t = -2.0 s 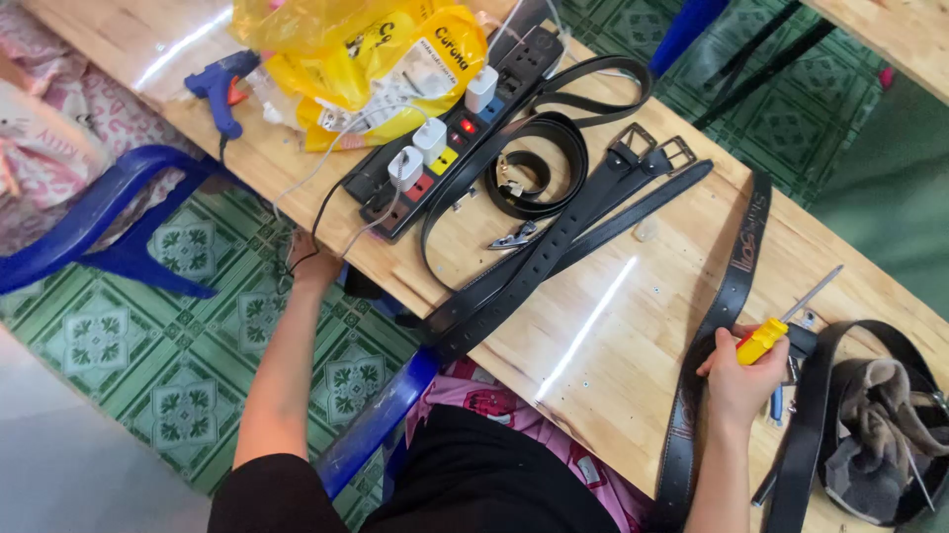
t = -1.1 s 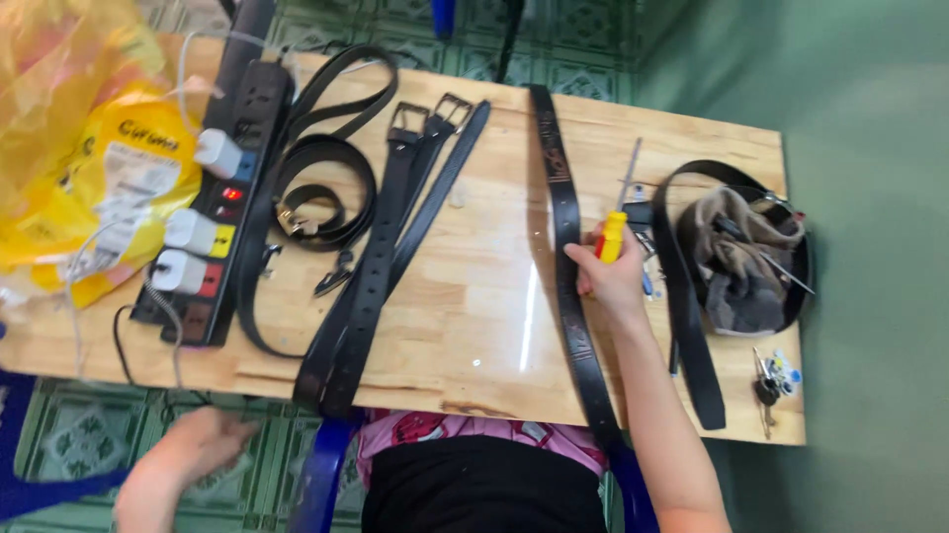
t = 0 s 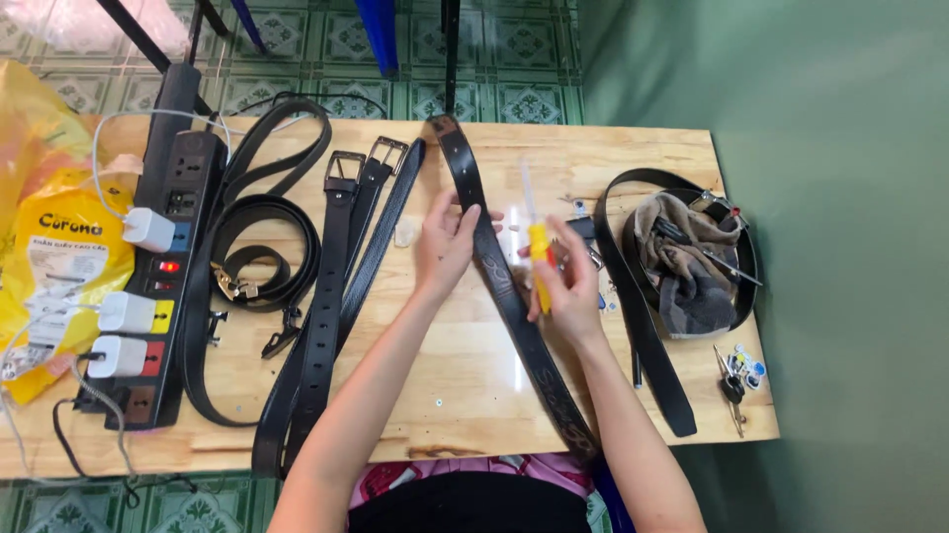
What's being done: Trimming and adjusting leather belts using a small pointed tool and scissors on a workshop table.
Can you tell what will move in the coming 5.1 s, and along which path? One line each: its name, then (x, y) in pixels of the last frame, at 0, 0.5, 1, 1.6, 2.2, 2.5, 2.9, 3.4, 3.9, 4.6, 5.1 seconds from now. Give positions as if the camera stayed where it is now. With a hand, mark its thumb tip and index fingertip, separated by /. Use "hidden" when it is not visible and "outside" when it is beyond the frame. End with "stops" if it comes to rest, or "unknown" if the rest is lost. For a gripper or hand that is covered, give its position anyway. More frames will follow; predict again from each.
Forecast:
black leather belt strap with lettering: (498, 281) (479, 272) (464, 280) (466, 282) (484, 296) (492, 303) (482, 296) (487, 294) (488, 290) (492, 303) (493, 307)
yellow and red screwdriver: (538, 244) (506, 253) (514, 263) (519, 266) (526, 255) (529, 250) (517, 257) (505, 257) (517, 302) (517, 324) (520, 329)
left hand: (490, 204)/(486, 188) (473, 198)/(470, 179) (463, 205)/(466, 170) (473, 207)/(483, 184) (504, 232)/(526, 219) (509, 242)/(525, 219) (521, 255)/(519, 230) (511, 224)/(508, 235) (517, 230)/(515, 247) (526, 245)/(523, 266) (524, 244)/(520, 268)
right hand: (540, 259)/(554, 215) (509, 275)/(508, 232) (521, 278)/(512, 243) (523, 285)/(520, 248) (528, 275)/(531, 237) (525, 266)/(544, 234) (513, 276)/(528, 243) (511, 272)/(510, 232) (522, 321)/(515, 318) (517, 349)/(512, 351) (518, 357)/(509, 361)

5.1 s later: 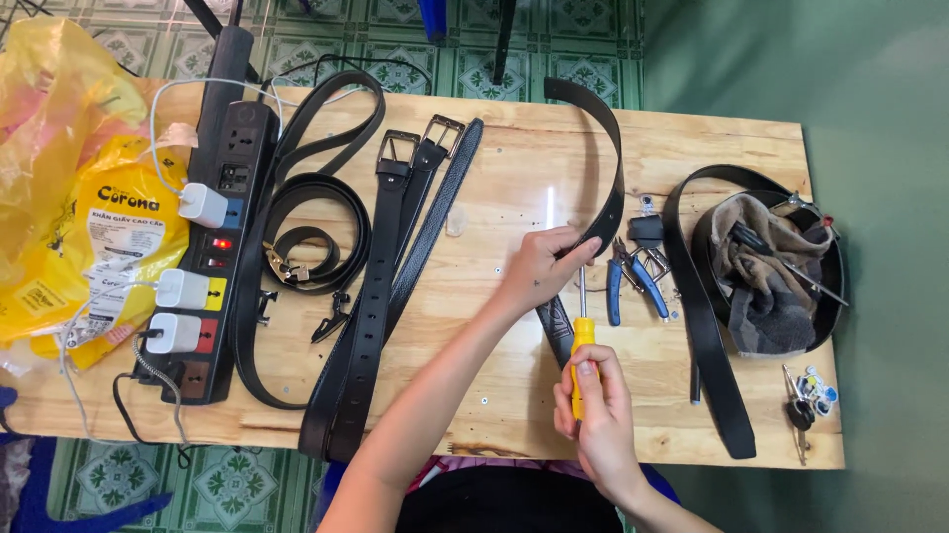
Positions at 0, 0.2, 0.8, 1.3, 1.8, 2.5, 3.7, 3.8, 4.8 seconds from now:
black leather belt strap with lettering: (550, 305) (550, 305) (541, 291) (554, 274) (531, 270) (538, 261) (545, 263) (547, 262) (566, 263)
yellow and red screwdriver: (584, 335) (586, 330) (582, 399) (657, 257) (643, 231) (627, 241) (605, 239) stops
blue-handled cutting pliers: (627, 275) (627, 275) (627, 275) (627, 275) (627, 275) (627, 275) (634, 263) stops
left hand: (595, 243)/(585, 267) (592, 237)/(580, 263) (575, 213)/(580, 243) (550, 210)/(572, 210) (545, 216)/(556, 213) (554, 218)/(557, 243) (532, 200)/(549, 227) (536, 212)/(550, 224) (567, 231)/(572, 233)
right hand: (579, 364)/(570, 368) (580, 358)/(571, 362) (583, 437)/(574, 441) (610, 288)/(615, 277) (603, 250)/(607, 240) (597, 259)/(586, 255) (611, 272)/(624, 268) (607, 271)/(623, 267) (599, 255)/(606, 239)

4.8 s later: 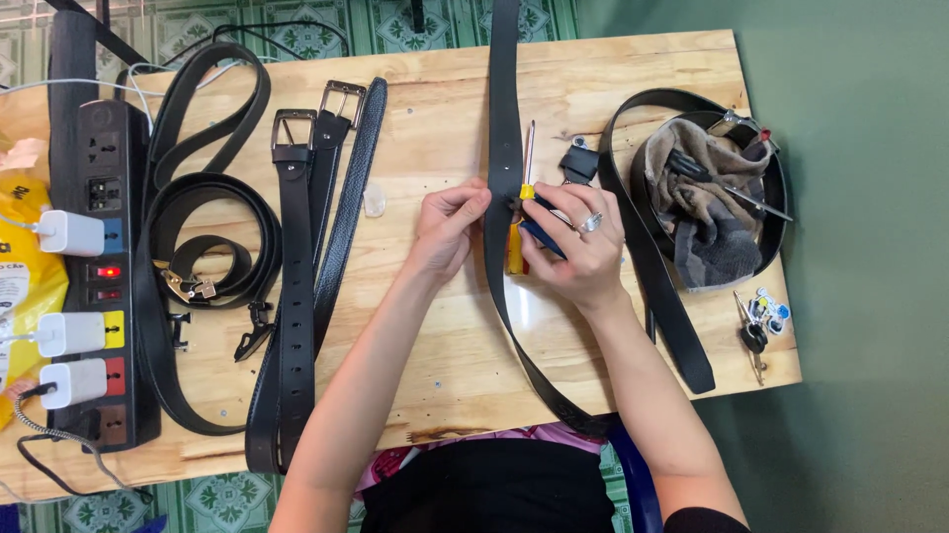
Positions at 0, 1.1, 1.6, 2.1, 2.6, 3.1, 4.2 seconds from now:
blue-handled cutting pliers: (540, 228) (532, 233) (546, 222) (532, 226) (529, 233) (525, 232) (520, 239)

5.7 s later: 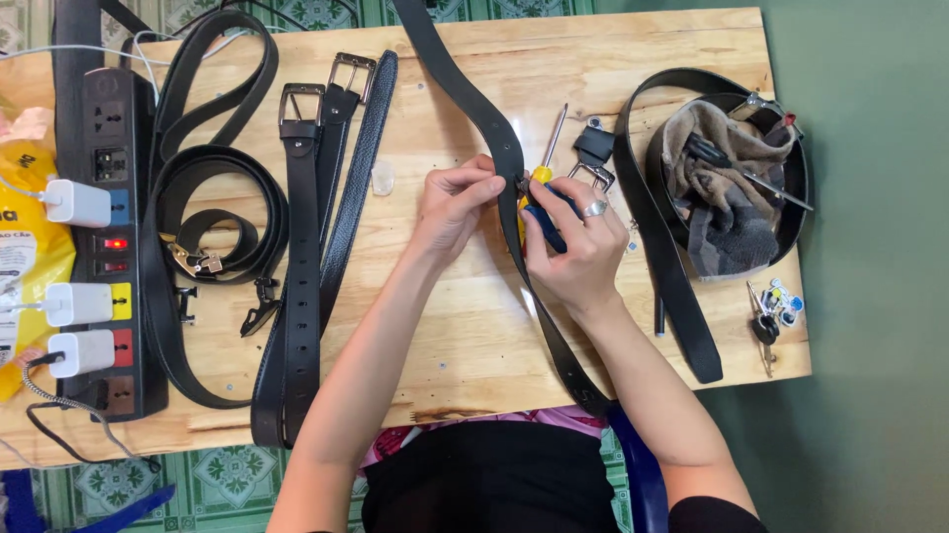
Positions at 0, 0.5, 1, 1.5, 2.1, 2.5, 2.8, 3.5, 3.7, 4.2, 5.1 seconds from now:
black leather belt strap with lettering: (509, 210) (506, 209) (501, 212) (495, 213) stops
left hand: (507, 180)/(507, 179) (501, 181)/(503, 185) (500, 187)/(502, 189) (493, 192)/(496, 193) (503, 201)/(506, 202) (503, 206)/(504, 210) (500, 207)/(502, 209) (499, 206)/(503, 209) (496, 203)/(500, 205) (492, 196)/(496, 200) (490, 194)/(496, 192)
right hand: (522, 205)/(528, 185) (524, 207)/(528, 186) (527, 208)/(527, 188) (524, 211)/(522, 190) (531, 216)/(529, 205) (525, 223)/(526, 207) (523, 223)/(522, 208) (521, 222)/(524, 208) (519, 220)/(519, 203) (522, 218)/(526, 196) (523, 214)/(526, 198)

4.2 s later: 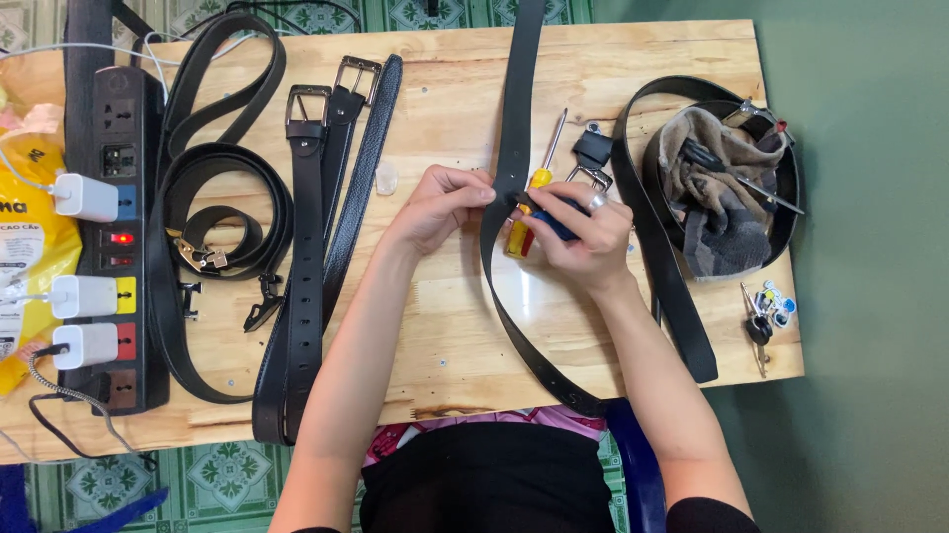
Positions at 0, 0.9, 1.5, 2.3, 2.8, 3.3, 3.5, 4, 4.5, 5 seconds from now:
black leather belt strap with lettering: (495, 218) (494, 215) (493, 215) (507, 216) (511, 221) (513, 223) (513, 224) (510, 221) (506, 209) (515, 196)
blue-handled cutting pliers: (547, 216) (548, 210) (557, 200) (556, 207) (556, 209) (555, 209) (555, 211) (555, 208) (560, 192) (557, 171)
left hand: (494, 195)/(497, 198) (492, 193)/(497, 191) (497, 197)/(503, 169) (517, 214)/(517, 172) (529, 220)/(521, 174) (526, 216)/(517, 173) (526, 218)/(517, 176) (523, 206)/(519, 163) (515, 189)/(513, 151) (516, 174)/(515, 147)
right hand: (524, 215)/(528, 194) (525, 211)/(528, 194) (534, 195)/(543, 179) (532, 196)/(546, 174) (533, 197)/(547, 176) (536, 200)/(547, 178) (533, 199)/(543, 181) (536, 196)/(542, 178) (543, 181)/(558, 158) (533, 161)/(547, 136)

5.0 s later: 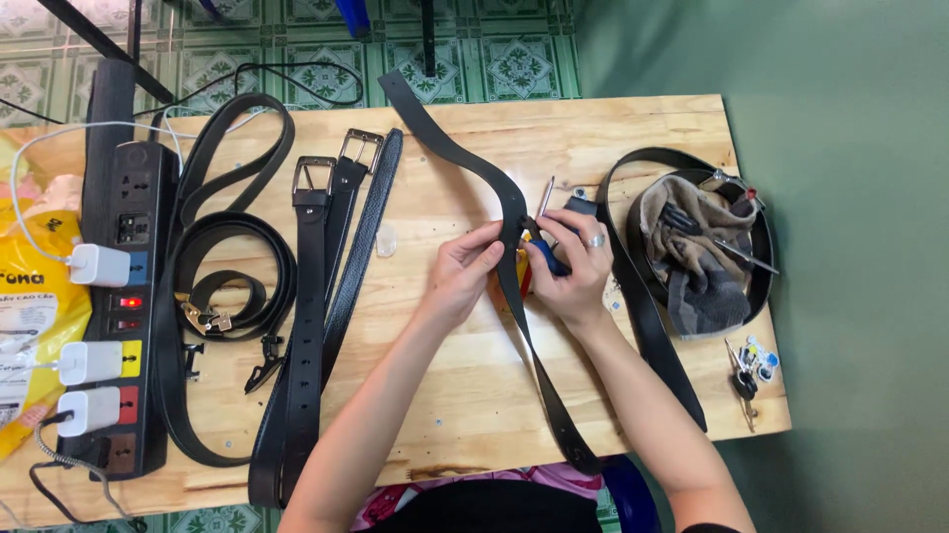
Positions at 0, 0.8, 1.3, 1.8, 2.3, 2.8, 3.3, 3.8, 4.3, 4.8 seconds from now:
blue-handled cutting pliers: (546, 249) (550, 234) (548, 237) (564, 239) (552, 244) (546, 245) (553, 248) stops
right hand: (523, 239)/(536, 217) (528, 228)/(537, 208) (529, 234)/(534, 215) (547, 233)/(557, 214) (531, 239)/(535, 222) (527, 240)/(529, 223) (531, 240)/(541, 220) (527, 242)/(535, 226) (538, 234)/(548, 214) (529, 241)/(540, 225)

